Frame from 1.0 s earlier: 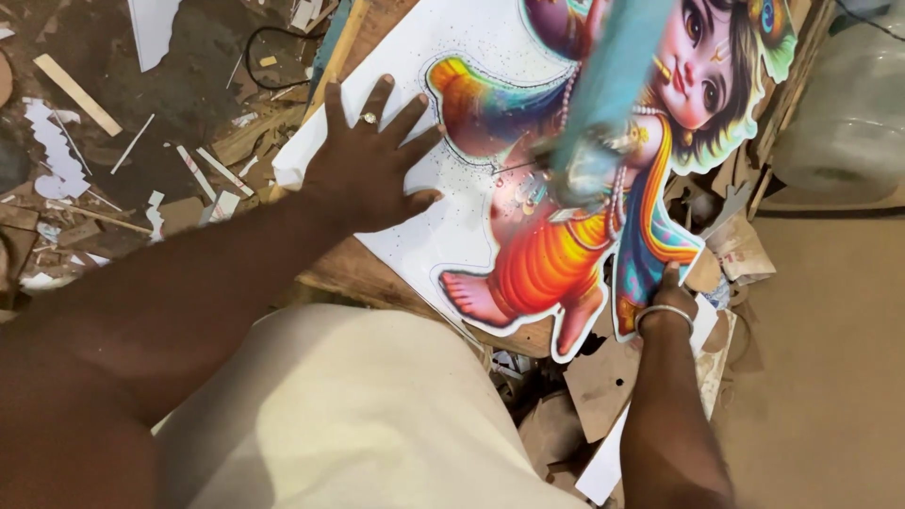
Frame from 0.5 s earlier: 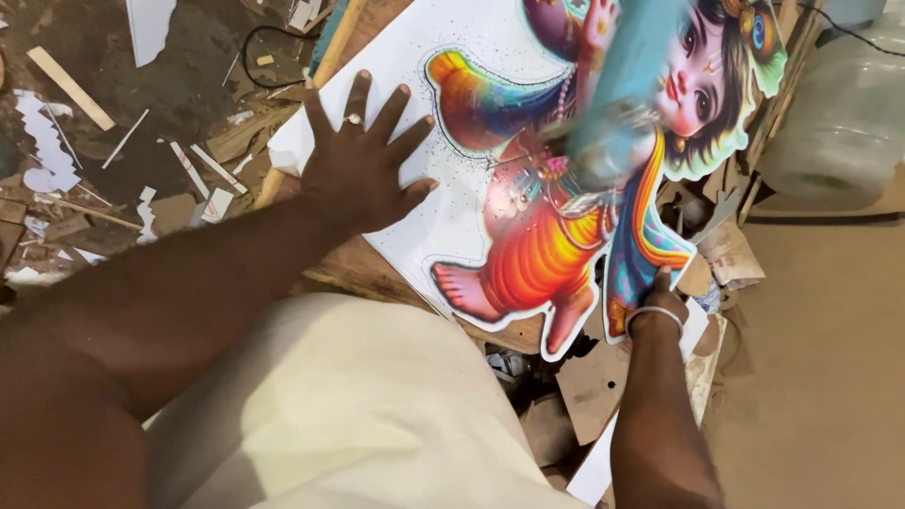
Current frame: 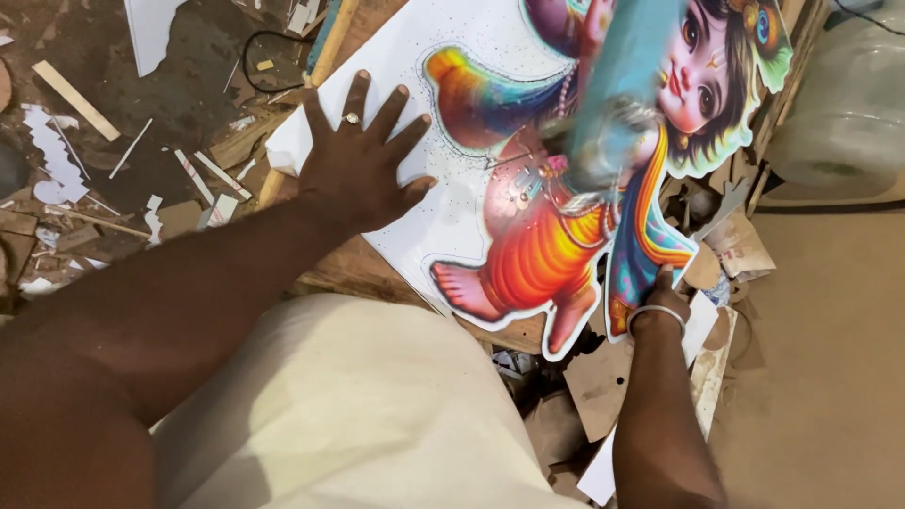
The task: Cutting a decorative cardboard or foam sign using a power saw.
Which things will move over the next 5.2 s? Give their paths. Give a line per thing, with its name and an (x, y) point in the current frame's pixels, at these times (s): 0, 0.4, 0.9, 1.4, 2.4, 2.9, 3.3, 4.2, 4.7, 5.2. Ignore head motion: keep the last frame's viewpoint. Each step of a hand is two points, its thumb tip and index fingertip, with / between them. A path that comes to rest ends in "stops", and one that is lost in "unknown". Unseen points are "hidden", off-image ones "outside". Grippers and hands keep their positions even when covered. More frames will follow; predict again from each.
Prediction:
Krishna printed foam sign: (544, 158) (543, 158) (543, 156) (541, 160) (543, 185) (544, 192) (545, 194) (559, 206) (570, 223) (565, 223)
left hand: (429, 183)/(423, 116) (431, 180)/(425, 112) (430, 175)/(429, 106) (431, 169)/(430, 100) (441, 191)/(445, 128) (443, 194)/(447, 131) (443, 192)/(449, 131) (456, 193)/(466, 132) (463, 193)/(473, 135) (462, 188)/(472, 133)
right hand: (670, 264)/(678, 269) (669, 267)/(676, 270) (666, 272)/(669, 273) (661, 282)/(658, 289) (652, 313)/(634, 329) (648, 321)/(633, 333) (649, 327)/(632, 339) (657, 340)/(646, 350) (659, 352)/(647, 367) (652, 354)/(641, 367)

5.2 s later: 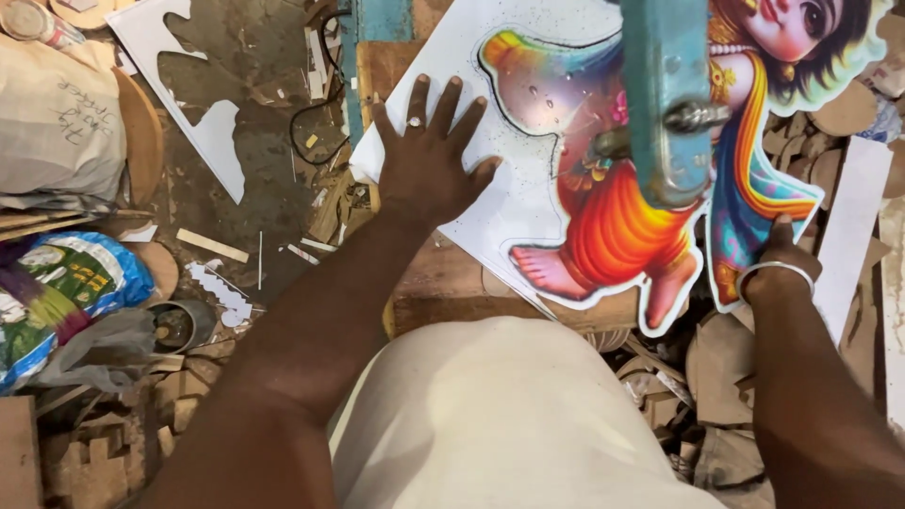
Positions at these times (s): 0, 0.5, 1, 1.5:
right hand: (788, 214)/(780, 231) (782, 225)/(770, 247) (779, 234)/(766, 258) (783, 235)/(768, 258)

